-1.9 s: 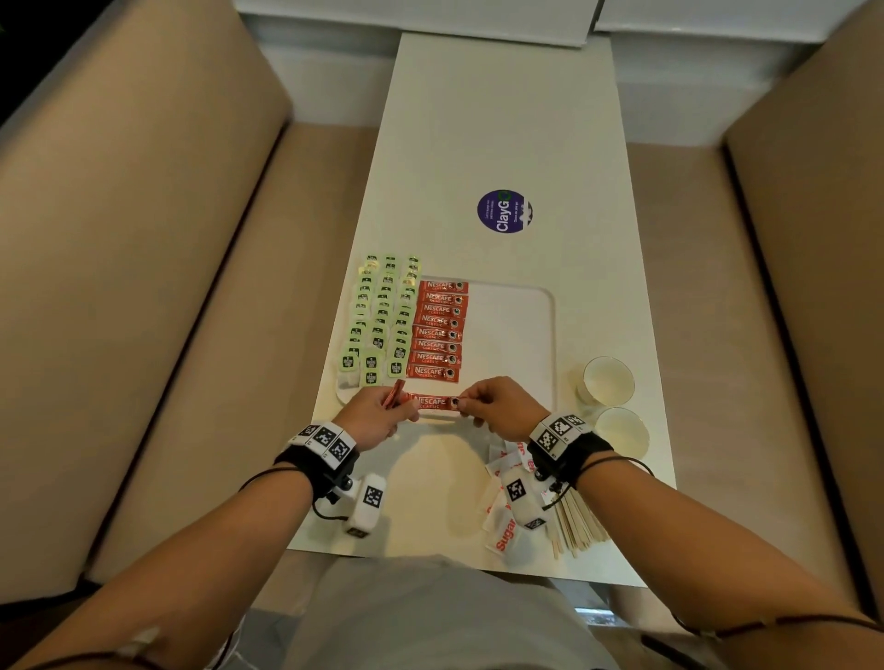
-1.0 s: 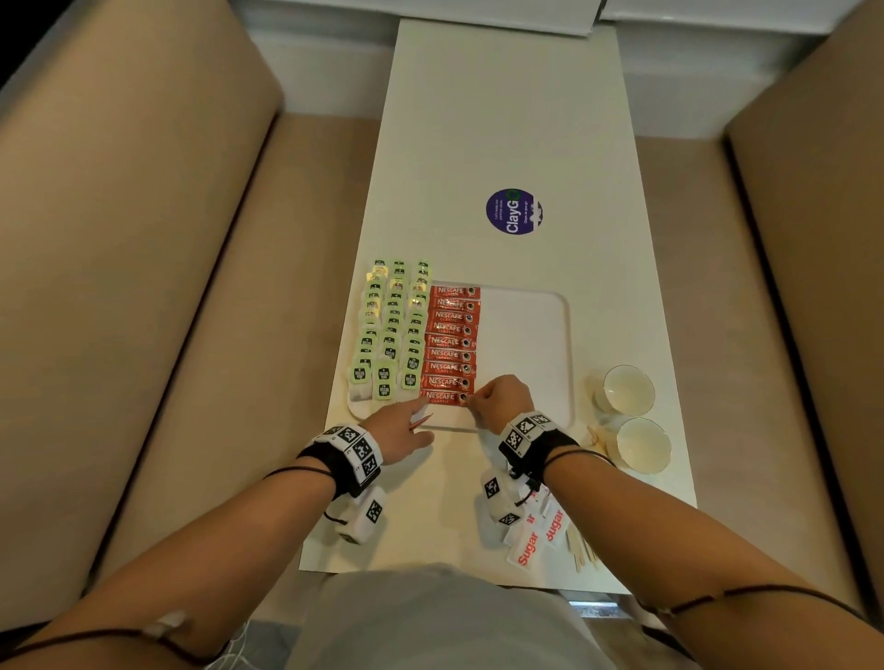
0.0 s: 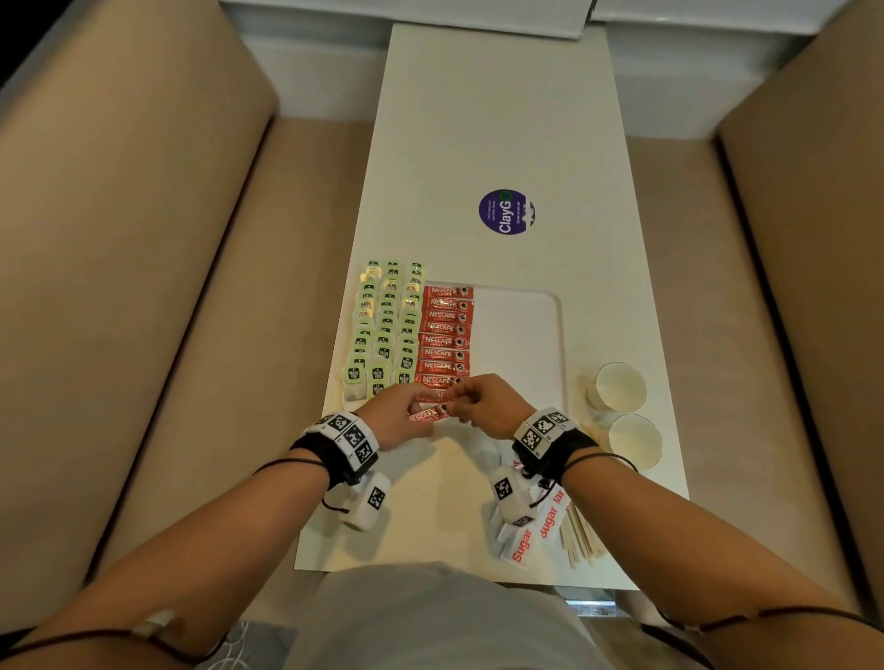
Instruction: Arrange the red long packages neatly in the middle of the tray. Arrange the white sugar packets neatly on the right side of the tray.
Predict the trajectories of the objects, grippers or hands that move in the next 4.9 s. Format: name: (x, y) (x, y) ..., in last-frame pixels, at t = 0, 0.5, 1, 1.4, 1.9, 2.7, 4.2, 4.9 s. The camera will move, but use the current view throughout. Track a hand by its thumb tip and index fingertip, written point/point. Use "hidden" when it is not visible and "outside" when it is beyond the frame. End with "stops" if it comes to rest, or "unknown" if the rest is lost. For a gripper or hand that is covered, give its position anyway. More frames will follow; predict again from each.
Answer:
white sugar packet: hidden hidden hidden hidden hidden hidden (496, 431) (466, 430)
left hand: (432, 429)/(437, 400) (417, 405)/(418, 404) (414, 408)/(411, 407) (414, 405)/(405, 407) (427, 420)/(416, 420) (525, 490)/(514, 465) (510, 456)/(503, 443) (476, 442)/(478, 455)
right hand: (450, 407)/(446, 407) (465, 404)/(468, 409) (464, 409)/(467, 412) (463, 410)/(466, 416) (480, 410)/(496, 420) (527, 458)/(550, 457) (511, 435)/(513, 438) (517, 483)/(515, 444)

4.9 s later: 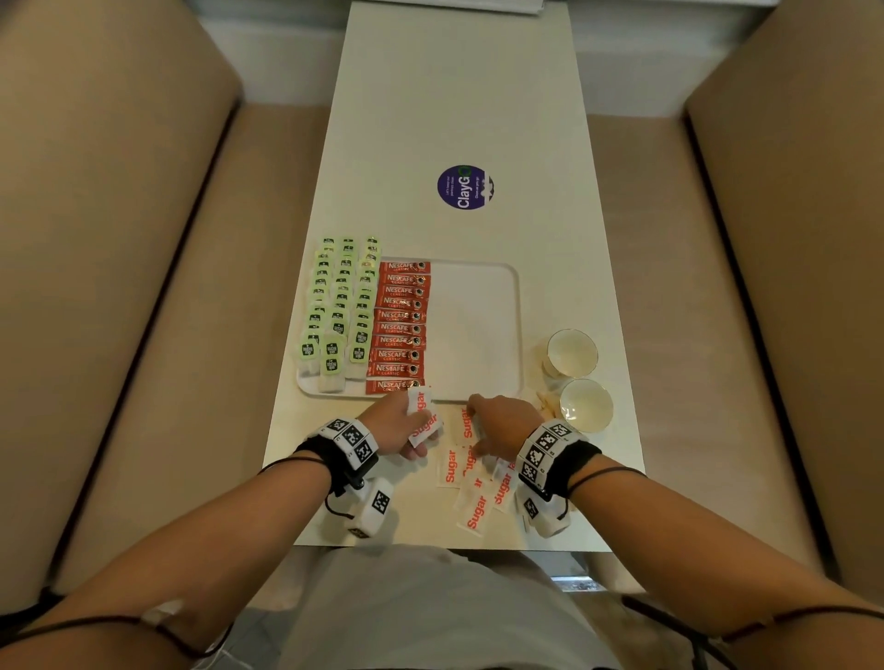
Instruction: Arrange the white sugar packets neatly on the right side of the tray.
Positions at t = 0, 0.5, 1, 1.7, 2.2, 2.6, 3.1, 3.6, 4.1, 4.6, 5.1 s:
white sugar packet: (470, 427) (461, 433) (465, 448) (452, 436) (434, 402) (435, 396) (434, 377) (430, 362) (438, 336) (453, 288) (446, 282)
white sugar packet: (424, 427) (418, 406) (415, 412) (412, 405) (412, 397) (408, 388) (406, 375) (407, 361) (406, 355) (398, 325) (395, 310)
white sugar packet: hidden hidden hidden hidden hidden hidden hidden (394, 359) (389, 347) (379, 322) (378, 308)
white sugar packet: (418, 401) hidden hidden hidden (410, 377) (407, 371) (398, 357) (389, 347) (381, 334) (369, 308) (367, 294)
left hand: (428, 411)/(431, 424) (429, 425)/(425, 425) (425, 432)/(425, 436) (424, 415)/(420, 428) (433, 416)/(437, 405) (431, 406)/(435, 390) (431, 390)/(430, 378) (424, 370)/(425, 359) (410, 358)/(413, 350) (397, 331)/(398, 324) (395, 314)/(395, 305)
right hand: (471, 451)/(470, 413) (462, 462)/(454, 413) (463, 453)/(456, 425) (456, 435)/(455, 427) (437, 404)/(443, 403) (438, 374)/(441, 390) (446, 353)/(443, 368) (441, 368)/(443, 382) (444, 342)/(447, 359) (460, 292)/(464, 310) (449, 284)/(459, 300)

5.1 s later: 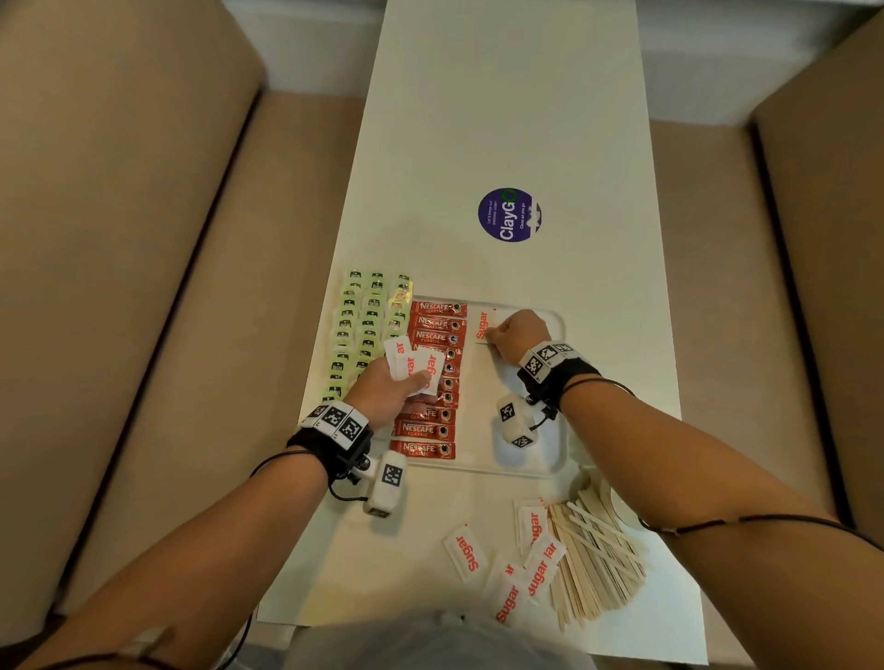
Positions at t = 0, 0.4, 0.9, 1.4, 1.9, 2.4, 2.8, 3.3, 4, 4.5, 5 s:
white sugar packet: (428, 370) (427, 368) (431, 364) (447, 366) (497, 324) stops
white sugar packet: (398, 349) (396, 349) (399, 348) (416, 352) (417, 348) (414, 349) (413, 349) (409, 351) stops
right hand: (487, 331)/(496, 348) (484, 329)/(497, 346) (487, 324)/(495, 345) (459, 370)/(456, 382) (508, 326)/(508, 345) (513, 328)/(521, 334) (508, 327)/(519, 334) (509, 323)/(518, 331) (477, 331)/(476, 316) (502, 334)/(502, 316) (503, 333)/(503, 312)

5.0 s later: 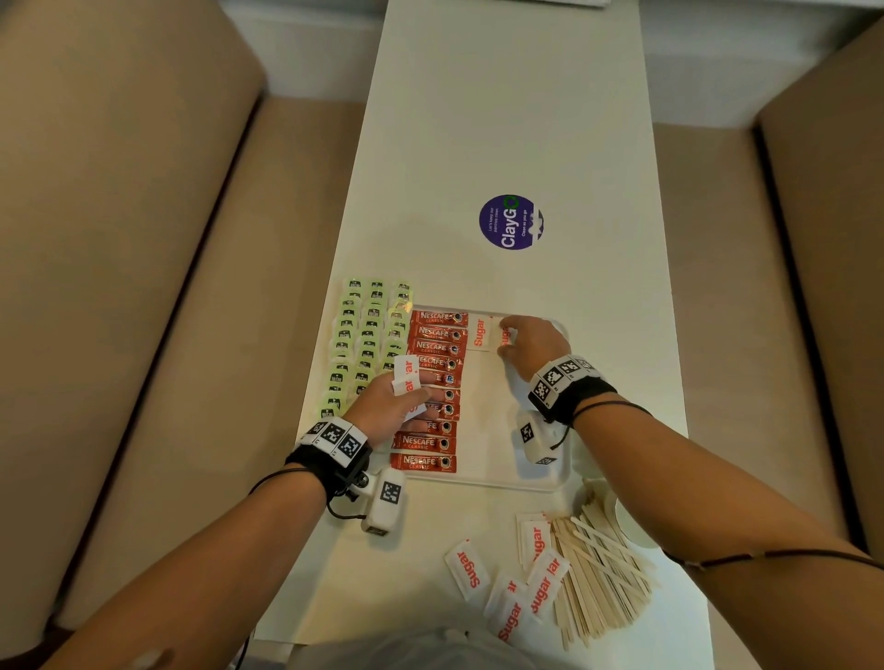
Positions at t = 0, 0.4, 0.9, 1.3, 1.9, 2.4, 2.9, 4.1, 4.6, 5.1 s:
white sugar packet: (407, 388) (422, 397) (442, 400) (467, 389) (480, 359) stops
white sugar packet: (406, 366) (413, 370) (420, 379) (420, 378) (409, 379) (414, 382) (432, 381) (502, 358) stops
left hand: (429, 389)/(435, 379) (429, 392)/(440, 380) (446, 396)/(446, 389) (439, 386)/(443, 387) (419, 394)/(427, 389) (420, 398)/(426, 385) (435, 402)/(439, 401) (463, 381)/(463, 358) (473, 368)/(473, 332) (473, 368)/(472, 335)
right hand: (505, 344)/(505, 322) (480, 353)/(483, 343) (461, 397)/(457, 413) (478, 385)/(479, 402) (488, 359)/(495, 371) (484, 356)/(492, 366) (449, 383)/(455, 405) (514, 360)/(519, 376) stops

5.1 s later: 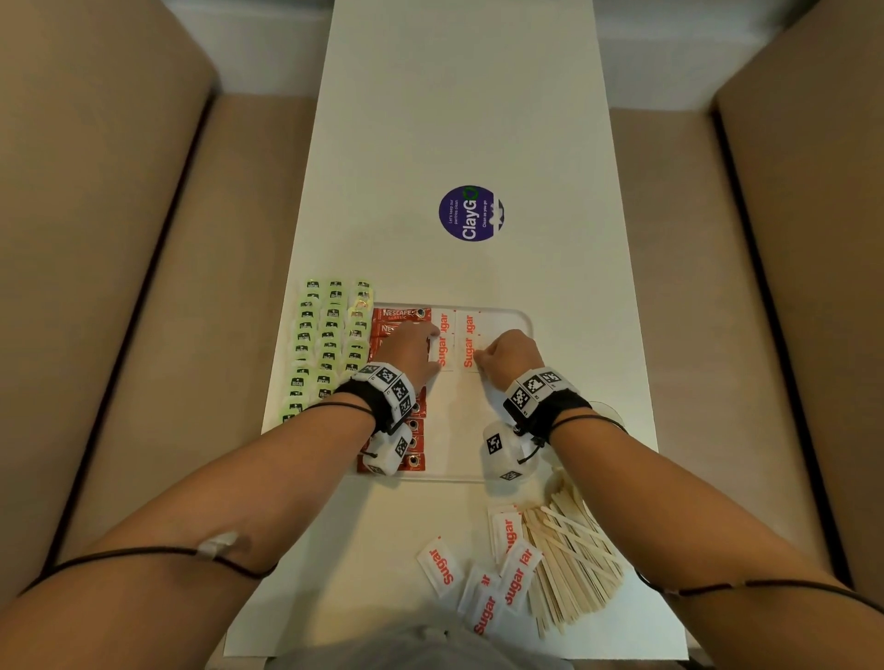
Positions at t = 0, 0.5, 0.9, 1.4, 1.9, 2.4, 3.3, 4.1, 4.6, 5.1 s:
white sugar packet: (506, 528) (506, 528) (506, 528) hidden hidden hidden (487, 519) (462, 476) (442, 462) (433, 460)
white sugar packet: (439, 566) (439, 566) (439, 566) (439, 566) (443, 570) (437, 562) (435, 522) (433, 470) (418, 434) (413, 433)
left hand: (437, 363)/(436, 330) (439, 363)/(438, 331) (439, 374)/(437, 350) (451, 484)/(453, 455) (437, 569)/(449, 535) (428, 566)/(434, 546) (434, 502)/(432, 513) (429, 460)/(431, 466) (425, 433)/(434, 421) (420, 433)/(428, 435)
right hand: (479, 353)/(485, 366) (478, 354)/(486, 367) (471, 356)/(488, 379) (475, 478)/(478, 460) (507, 551)/(496, 510) (501, 546)/(508, 514) (482, 490)/(473, 491) (453, 456)/(452, 456) (443, 438)/(444, 442) (439, 437)/(443, 447)

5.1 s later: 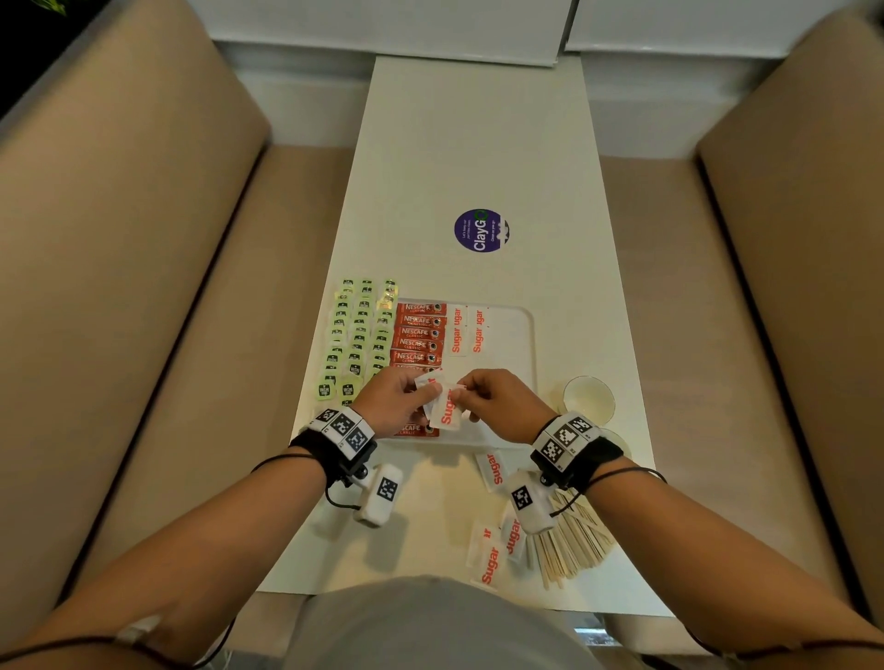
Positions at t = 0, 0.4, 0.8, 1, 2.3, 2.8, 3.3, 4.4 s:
white sugar packet: (447, 409) (449, 400) (449, 393) (455, 377) (455, 360) stops
white sugar packet: (431, 387) (431, 400) (429, 398) (424, 397) (408, 397) (411, 395) (421, 389) (482, 360)
left hand: (437, 387)/(443, 391) (441, 397)/(448, 399) (437, 394)/(444, 395) (428, 392)/(433, 396) (412, 392)/(416, 401) (414, 397)/(419, 394) (420, 401)/(425, 384) (441, 373)/(442, 350)
right hand: (452, 390)/(456, 400) (455, 382)/(459, 396) (461, 391)/(463, 408) (466, 373)/(469, 391) (464, 360)/(468, 366) (462, 359)/(470, 367) (436, 379)/(440, 395) (491, 363)/(490, 377)

